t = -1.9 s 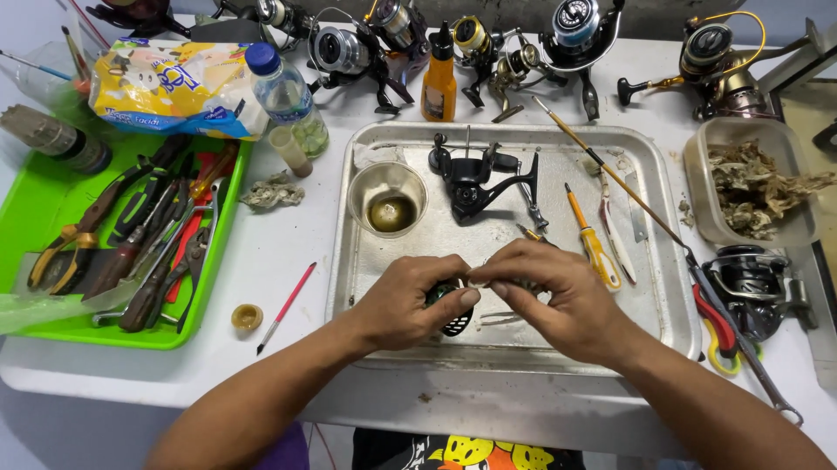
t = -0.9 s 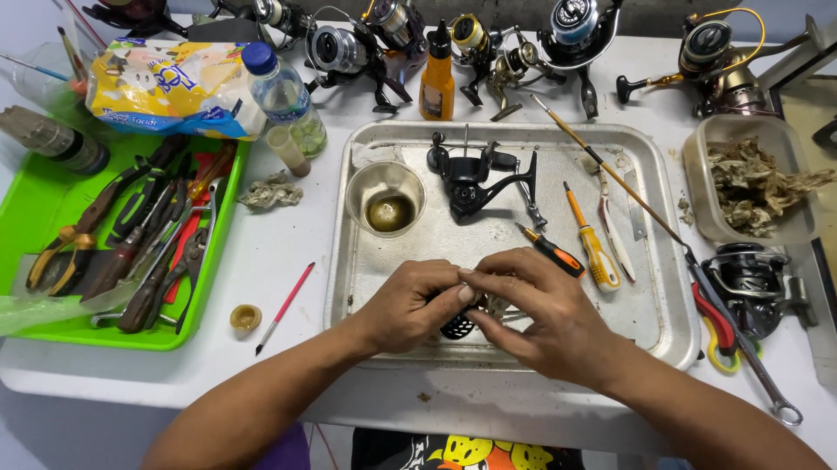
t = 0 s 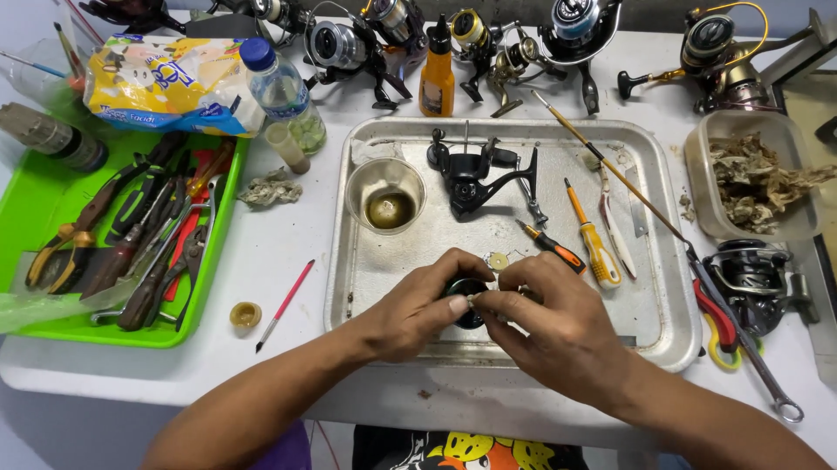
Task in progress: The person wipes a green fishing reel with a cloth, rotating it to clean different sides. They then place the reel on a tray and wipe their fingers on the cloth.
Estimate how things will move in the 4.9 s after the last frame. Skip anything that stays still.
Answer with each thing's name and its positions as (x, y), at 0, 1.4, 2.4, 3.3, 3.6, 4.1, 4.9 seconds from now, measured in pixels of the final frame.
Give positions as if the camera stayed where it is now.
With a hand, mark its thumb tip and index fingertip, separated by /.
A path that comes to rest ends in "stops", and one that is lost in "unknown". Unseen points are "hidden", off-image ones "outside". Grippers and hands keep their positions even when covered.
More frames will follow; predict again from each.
green fishing reel spool: (467, 303) (462, 309) (451, 275) (460, 274) (465, 289) (471, 300) (458, 283)
crumpled stained wiping cloth: (521, 298) hidden (566, 277) (554, 284) (521, 277) (522, 284) (499, 272)
left hand: (465, 300)/(489, 279) (479, 341)/(486, 293) (456, 315)/(451, 249) (443, 292)/(459, 246) (450, 307)/(471, 256) (461, 335)/(476, 270) (478, 312)/(460, 264)
right hand: (484, 301)/(478, 295) (469, 310)/(476, 304) (556, 271)/(553, 265) (557, 280)/(554, 272) (516, 288)/(516, 273) (532, 275)/(521, 261) (489, 294)/(496, 305)

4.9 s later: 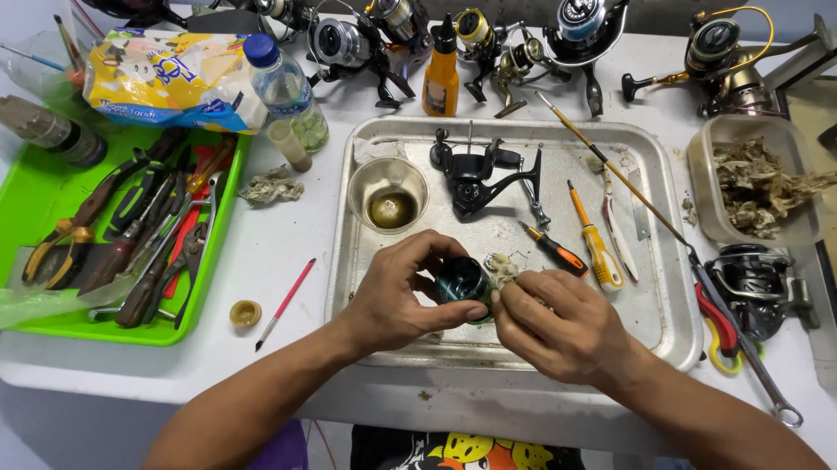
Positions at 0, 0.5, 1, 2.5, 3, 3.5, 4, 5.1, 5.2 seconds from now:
green fishing reel spool: (462, 283) (462, 281) (463, 285) (458, 278) (470, 312) (459, 302) (459, 291) (454, 298) (454, 298)
crumpled stained wiping cloth: (504, 273) (502, 276) hidden (497, 281) (516, 316) (488, 294) (482, 295) (476, 296) (475, 293)
left hand: (481, 313)/(464, 264) (479, 296)/(459, 261) (474, 307)/(475, 253) (483, 306)/(455, 259) (477, 342)/(493, 282) (475, 304)/(456, 287) (475, 291)/(446, 279) (468, 274)/(449, 285) (468, 280)/(449, 285)
right hand: (493, 295)/(500, 306) (477, 309)/(491, 317) (486, 295)/(504, 306) (490, 291)/(496, 304) (494, 313)/(509, 318) (485, 303)/(503, 320) (484, 297)/(498, 307) (471, 313)/(475, 316) (473, 306)/(479, 313)

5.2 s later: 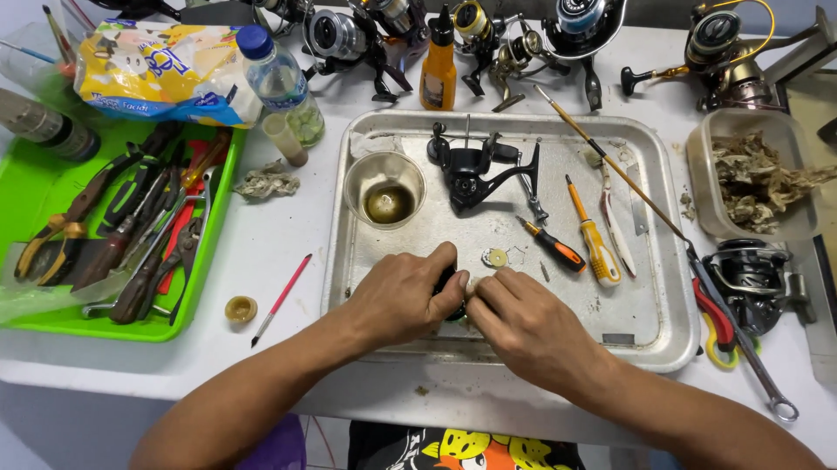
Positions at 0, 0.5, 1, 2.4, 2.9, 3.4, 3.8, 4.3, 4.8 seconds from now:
green fishing reel spool: (452, 294) (458, 319) (453, 296) (453, 293) (455, 326) (459, 305) (455, 324) (460, 299) (460, 312)
crumpled stained wiping cloth: (473, 289) (496, 318) hidden (481, 281) (490, 328) (476, 293) (491, 331) (486, 328) (482, 326)
left hand: (467, 276)/(448, 280) (459, 304)/(464, 296) (471, 289)/(453, 273) (458, 275)/(447, 270) (445, 299)/(467, 307) (460, 276)/(452, 288) (445, 294)/(472, 303) (463, 261)/(451, 283) (445, 281)/(473, 288)
right hand: (472, 301)/(478, 309) (474, 323)/(479, 321) (470, 302)/(482, 308) (473, 307)/(476, 303) (476, 339)/(482, 340) (475, 305)/(489, 313) (475, 338)/(480, 341) (483, 305)/(489, 316) (481, 323)/(491, 324)

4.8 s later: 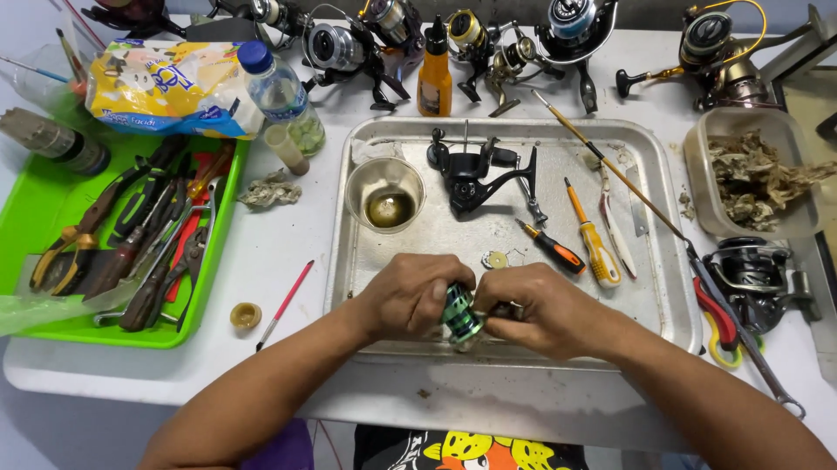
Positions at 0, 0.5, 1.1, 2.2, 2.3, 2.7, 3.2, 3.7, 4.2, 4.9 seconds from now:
green fishing reel spool: (459, 313) (458, 308) (455, 294) (455, 310) (453, 311) (453, 286) (447, 306) (422, 247) (430, 266) (446, 312)
crumpled stained wiping cloth: (481, 326) (473, 302) (475, 284) (487, 312) (470, 334) (474, 275) (457, 348) (431, 316) (418, 318) (418, 318)
left hand: (443, 283)/(472, 289) (456, 270)/(468, 281) (462, 267)/(450, 281) (454, 276)/(467, 284) (445, 280)/(470, 289) (463, 261)/(454, 270) (434, 277)/(468, 287) (393, 238)/(426, 223) (400, 249)/(445, 237) (432, 297)/(465, 287)
right hand: (480, 323)/(490, 324) (479, 310)/(486, 305) (469, 303)/(479, 308) (475, 323)/(489, 315) (470, 326)/(484, 323) (467, 300)/(476, 303) (464, 332)/(469, 330) (440, 364)/(423, 312) (462, 322)/(470, 323) (489, 294)/(483, 291)

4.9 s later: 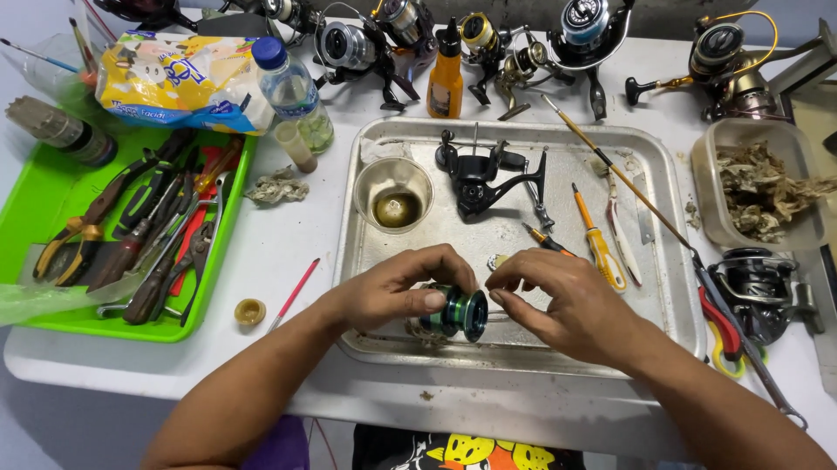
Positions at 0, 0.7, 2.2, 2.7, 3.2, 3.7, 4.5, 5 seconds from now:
green fishing reel spool: (455, 312) (414, 242) (416, 220) (412, 218) (384, 205) (390, 219) (382, 226) (381, 230)
crumpled stained wiping cloth: (425, 330) (425, 330) (425, 330) (425, 330) (425, 330) (425, 330) (425, 330) (466, 326)
left hand: (443, 297)/(474, 287) (393, 243)/(424, 216) (389, 202)/(427, 191) (380, 185)/(415, 207) (367, 191)/(382, 170) (384, 212)/(392, 177) (406, 236)/(408, 191) (406, 238)/(407, 196)
right hand: (497, 295)/(491, 292) (501, 270)/(496, 266) (456, 274)/(454, 261) (471, 259)/(476, 251) (465, 259)/(466, 253) (459, 319)/(460, 312) (468, 283)/(476, 268) (483, 325)/(481, 325)

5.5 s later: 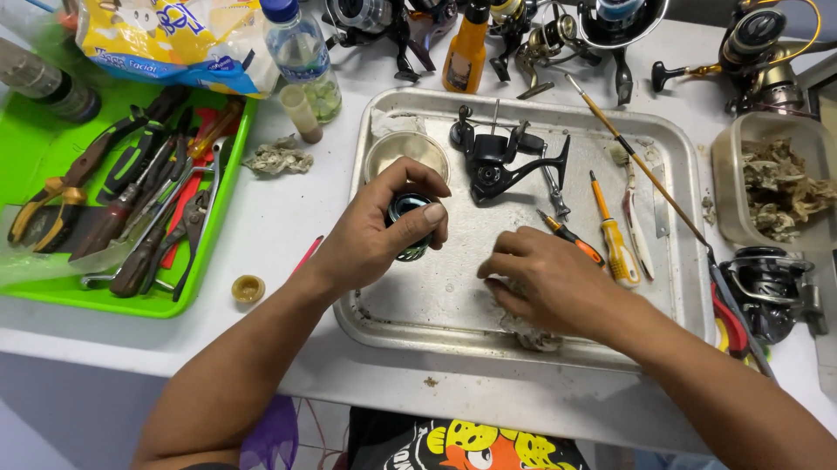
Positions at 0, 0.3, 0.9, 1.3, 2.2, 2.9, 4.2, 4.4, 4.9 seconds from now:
green fishing reel spool: (409, 225) (405, 222) (390, 208) (413, 224) (424, 206) (462, 249) (463, 265) (465, 263) (467, 258)
small round yellowish washer: (513, 250) (513, 250) (513, 250) (513, 250) (513, 250) (513, 250) (525, 236) stops
left hand: (439, 212)/(447, 193) (433, 200)/(443, 188) (398, 171)/(416, 166) (431, 199)/(445, 194) (432, 235)/(440, 164) (471, 270)/(492, 202) (469, 287)/(485, 245) (464, 281)/(489, 244) (463, 273)/(492, 237)
right hand: (492, 291)/(490, 278) (456, 287)/(452, 281) (511, 224)/(497, 214) (519, 215)/(512, 211) (510, 196)/(516, 198) (518, 193)/(511, 183) (522, 254)/(515, 221) stops

